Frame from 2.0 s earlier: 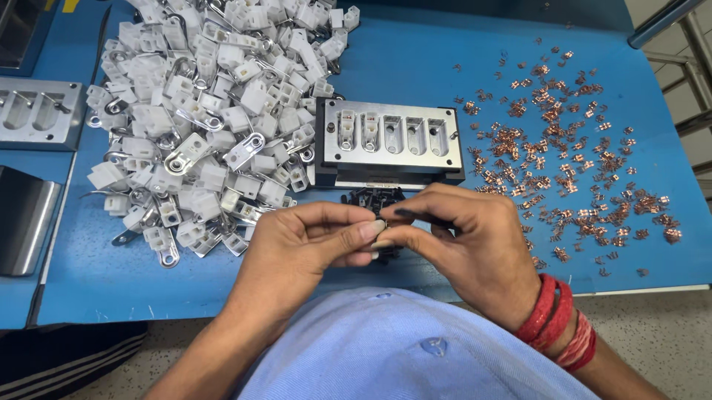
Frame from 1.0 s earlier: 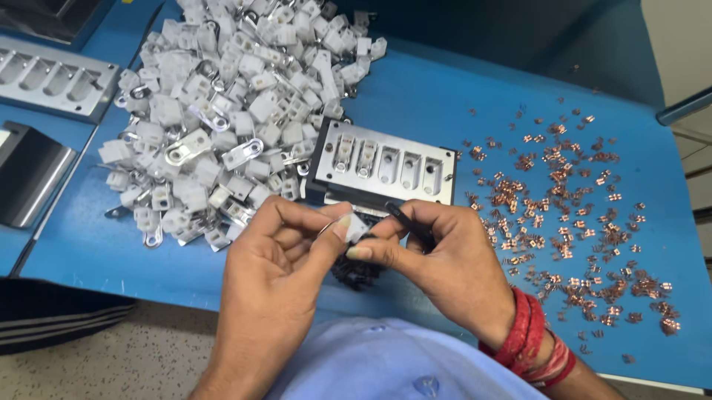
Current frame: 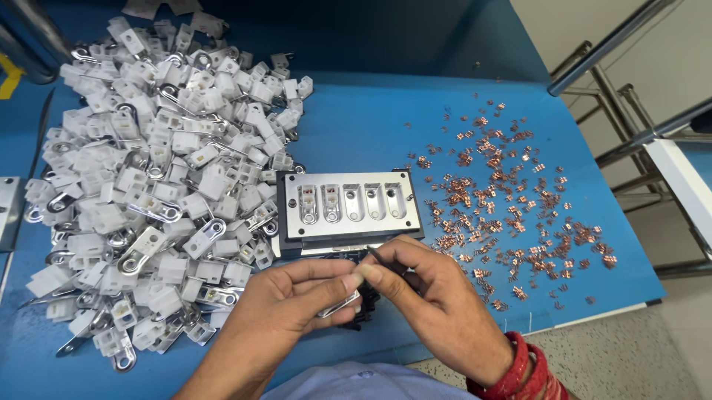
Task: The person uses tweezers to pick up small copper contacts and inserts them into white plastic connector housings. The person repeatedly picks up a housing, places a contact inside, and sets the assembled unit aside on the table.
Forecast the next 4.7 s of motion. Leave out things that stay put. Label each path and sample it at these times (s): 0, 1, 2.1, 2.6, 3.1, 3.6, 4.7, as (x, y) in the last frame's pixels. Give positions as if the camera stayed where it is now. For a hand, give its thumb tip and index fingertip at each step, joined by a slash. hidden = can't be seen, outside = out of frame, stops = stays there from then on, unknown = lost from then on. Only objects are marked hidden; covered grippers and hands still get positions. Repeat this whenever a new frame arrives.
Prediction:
black tweezers: (392, 268) (484, 278) (519, 291) (421, 167) (441, 267) (407, 313) (453, 295)
white connector housing with metal tab: (343, 300) (341, 286) (357, 201) stops
small black plastic insert: hidden hidden hidden hidden (371, 297) (375, 346) hidden
left hand: (349, 278)/(354, 280) (385, 305)/(375, 280) (327, 312)/(322, 285) (333, 327)/(326, 298) (348, 292)/(358, 285) (364, 341)/(365, 325) (398, 307)/(394, 279)
right hand: (368, 281)/(366, 281) (459, 290)/(450, 278) (503, 281)/(484, 272) (410, 177)/(406, 170) (408, 300)/(405, 283) (378, 355)/(374, 325) (428, 317)/(423, 302)

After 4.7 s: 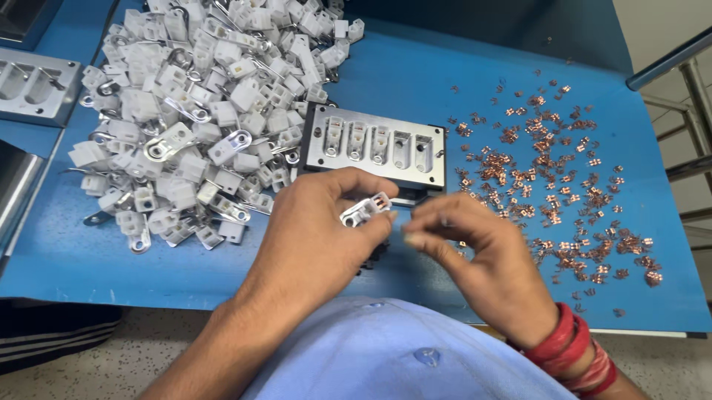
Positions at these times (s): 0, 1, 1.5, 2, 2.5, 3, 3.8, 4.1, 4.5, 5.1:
black tweezers: (445, 222) (564, 203) (550, 234) (494, 140) (463, 242) (437, 231) (367, 236) (396, 225) (445, 205) (483, 203)
white connector housing with metal tab: (366, 209) (410, 136) (405, 148) stops
white connector housing with metal tab: hidden hidden hidden hidden hidden hidden hidden (215, 160) (375, 215) (402, 213)
small black plastic insert: hidden hidden hidden hidden (335, 205) (386, 211) (350, 227) (336, 233) (375, 225) (425, 213)
left hand: (383, 218)/(387, 195) (413, 147)/(414, 117) (347, 225)/(342, 202) (346, 260)/(343, 236) (338, 214)/(331, 195) (367, 206)/(381, 214) (203, 183)/(162, 159) (241, 172)/(205, 155) (403, 229)/(398, 203) (419, 227)/(426, 200)
right hand: (414, 238)/(412, 224) (525, 201)/(539, 174) (536, 222)/(518, 215) (468, 149)/(484, 145) (437, 249)/(436, 234) (399, 229)/(407, 194) (323, 260)/(332, 241) (347, 250)/(355, 229) (401, 231)/(409, 211) (438, 228)/(445, 212)

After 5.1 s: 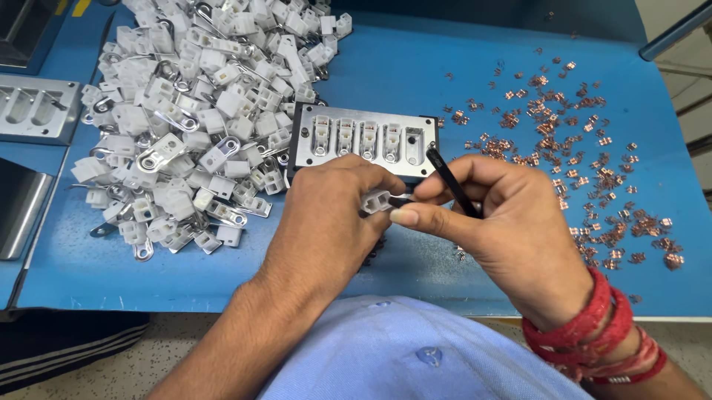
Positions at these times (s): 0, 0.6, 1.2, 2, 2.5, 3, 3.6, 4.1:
black tweezers: (456, 187) (482, 230) (425, 226) (492, 196) (470, 141) (524, 187) (300, 177) (227, 185)
five-slot metal fixture plate: (366, 140) (366, 140) (366, 140) (366, 140) (366, 140) (377, 140) outside outside
white connector housing with metal tab: (345, 137) (345, 137) (345, 137) (345, 137) (345, 137) (353, 130) (126, 153) outside
white connector housing with metal tab: (368, 140) (368, 140) (368, 140) (368, 140) (368, 140) (377, 136) outside outside
white connector housing with metal tab: (392, 142) (392, 142) (392, 142) (392, 142) (392, 142) (403, 139) outside outside
white connector housing with metal tab: (376, 202) (360, 207) (358, 215) (421, 206) (426, 140) (429, 144) outside outside
left hand: (393, 215)/(399, 188) (371, 221)/(377, 196) (366, 234)/(367, 208) (448, 262)/(404, 160) (388, 214)/(361, 198) (354, 143)/(364, 144) outside outside
right hand: (411, 215)/(419, 199) (444, 233)/(455, 210) (397, 235)/(405, 216) (465, 207)/(452, 186) (432, 151)/(445, 122) (471, 187)/(480, 161) (264, 161)/(272, 147) (190, 173)/(210, 152)

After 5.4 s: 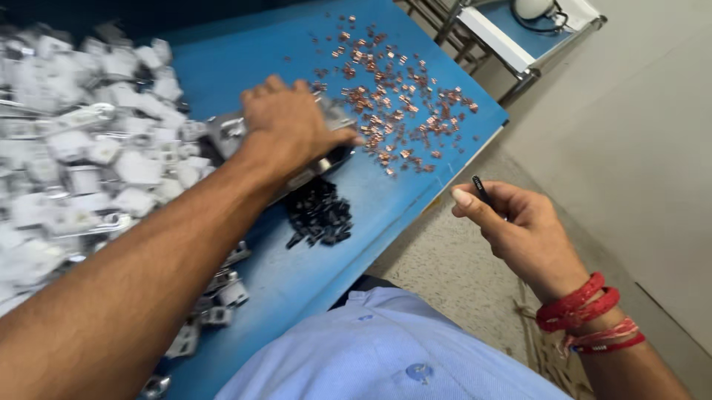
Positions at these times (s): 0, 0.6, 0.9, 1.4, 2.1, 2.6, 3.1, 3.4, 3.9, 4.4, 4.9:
black tweezers: (485, 198) (415, 54) (355, 39) (395, 146) (398, 198) (403, 202) (406, 218) (405, 210) (402, 188) (396, 171) (405, 194)
five-slot metal fixture plate: (280, 133) (296, 117) (270, 143) stops
white connector housing with metal tab: hidden hidden hidden hidden hidden hidden hidden hidden (211, 257) (298, 233) (340, 220)
small black plastic insert: hidden hidden hidden hidden hidden (366, 230) (362, 249) (366, 247) (372, 221) (335, 218) (350, 204)
left hand: (365, 141)/(298, 90) (401, 137)/(338, 71) (324, 189)/(293, 185) (293, 269)/(260, 247) (302, 266)/(295, 268) (353, 235)/(366, 242) (347, 253)/(360, 270) (353, 255)/(364, 276) (227, 269)/(188, 256) (314, 228)/(285, 221) (360, 229)/(348, 203)
right hand: (463, 199)/(456, 209) (390, 63)/(397, 68) (339, 64)/(351, 56) (379, 164)/(377, 179) (371, 229)/(359, 217) (380, 228)/(365, 210) (376, 243)/(348, 210) (381, 249)/(356, 225) (379, 223)/(368, 217) (360, 212)/(355, 201) (361, 195)/(369, 199)

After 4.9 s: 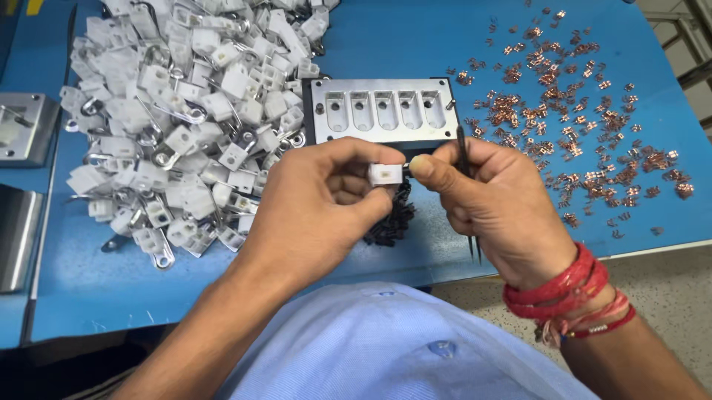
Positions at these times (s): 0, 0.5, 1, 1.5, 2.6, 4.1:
black tweezers: (467, 191) (467, 195) (458, 183) (501, 187) (552, 204) (443, 219)
white connector housing with metal tab: (385, 174) (394, 182) (373, 193) (365, 191) (332, 103) (313, 109)
left hand: (397, 192)/(402, 165) (399, 196)/(412, 163) (424, 202)/(410, 171) (387, 205)/(388, 187) (328, 126)/(322, 75) (340, 195)/(325, 194)
right hand: (421, 168)/(430, 178) (428, 174)/(419, 178) (412, 179)/(426, 183) (481, 194)/(488, 172) (549, 186)/(529, 173) (413, 228)/(406, 214)

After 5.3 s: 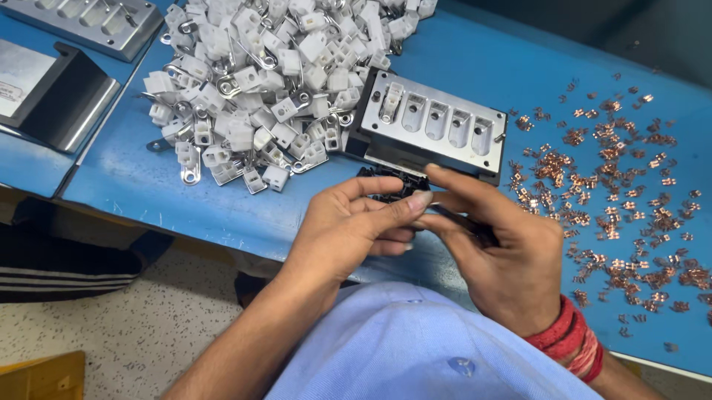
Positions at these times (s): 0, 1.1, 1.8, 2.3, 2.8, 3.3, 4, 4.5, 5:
black tweezers: (467, 223) (456, 210) (512, 182) (520, 224) (550, 217) outside (570, 251) (564, 237) (507, 210)
white connector housing with metal tab: (275, 178) (282, 174) (424, 186) (444, 191) (449, 192) (443, 98) (449, 106) stops
small black plastic insert: (426, 207) hidden (444, 191) hidden hidden hidden hidden hidden hidden
small black plastic insert: hidden hidden hidden hidden hidden hidden (412, 176) (444, 182) (446, 215)
left hand: (415, 202)/(403, 195) (299, 200)/(295, 158) (443, 204)/(447, 170) (456, 206)/(461, 181) (467, 212)/(474, 183) (449, 112)/(446, 70) (402, 184)/(403, 170) (430, 181)/(436, 193) (435, 212)/(440, 232)
right hand: (427, 220)/(438, 167) (412, 233)/(417, 207) (453, 198)/(469, 174) (502, 232)/(503, 212) (531, 206)/(542, 187) (680, 189)/(706, 174) (529, 247)/(547, 233) (511, 231)/(523, 211) (452, 224)/(461, 196)

